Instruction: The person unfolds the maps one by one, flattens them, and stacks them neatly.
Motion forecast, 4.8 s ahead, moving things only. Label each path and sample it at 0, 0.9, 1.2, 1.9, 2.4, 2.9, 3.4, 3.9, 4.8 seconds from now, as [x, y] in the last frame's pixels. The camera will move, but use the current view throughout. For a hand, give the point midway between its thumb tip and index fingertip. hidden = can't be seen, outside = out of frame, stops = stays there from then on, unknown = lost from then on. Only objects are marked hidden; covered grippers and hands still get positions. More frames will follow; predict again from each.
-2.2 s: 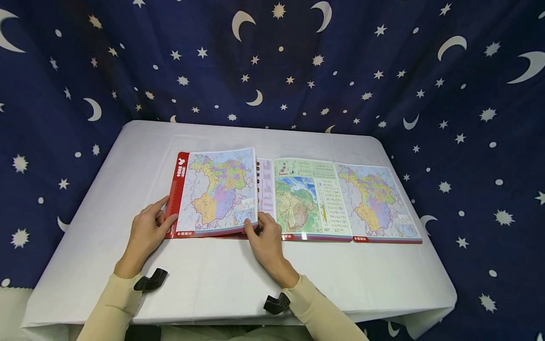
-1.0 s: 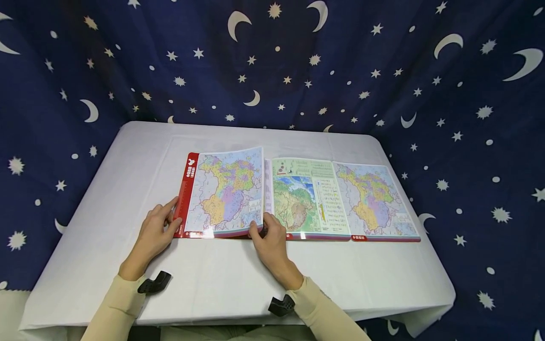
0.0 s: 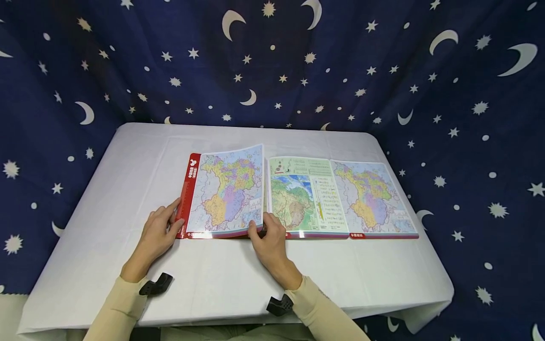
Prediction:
red-edged folding map: [223, 193] [226, 193] [227, 194] [226, 196] [226, 195] [229, 193] [239, 188] [251, 186] [261, 185]
right hand: [262, 224] [265, 224] [265, 223] [266, 228] [267, 228] [272, 224] [289, 219] [304, 217] [321, 217]

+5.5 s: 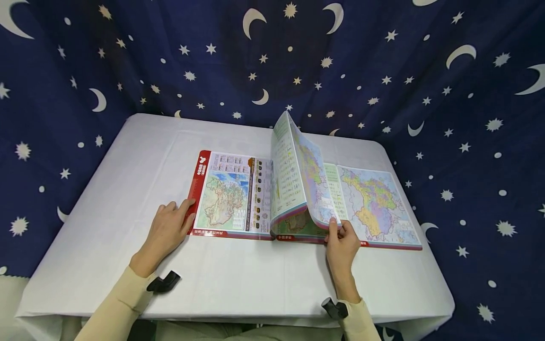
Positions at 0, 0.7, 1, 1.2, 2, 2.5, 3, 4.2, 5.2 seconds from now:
red-edged folding map: [281, 184] [292, 183] [296, 183] [298, 183] [303, 186] [305, 186] [307, 186] [310, 189] [313, 192]
right hand: [342, 223] [353, 225] [359, 227] [363, 228] [376, 231] [380, 232] [384, 233] [399, 237] [411, 239]

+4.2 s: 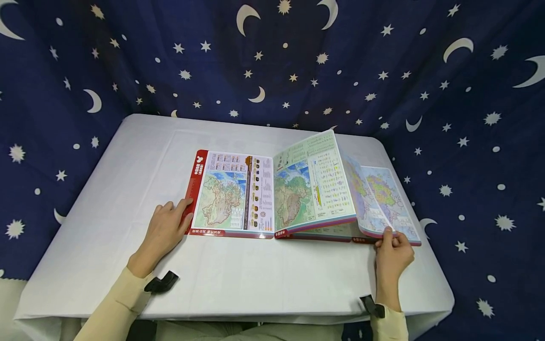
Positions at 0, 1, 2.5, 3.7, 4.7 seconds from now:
red-edged folding map: [307, 187] [310, 190] [311, 195] stops
right hand: [397, 234] [410, 235] [428, 238] [434, 238] [437, 239]

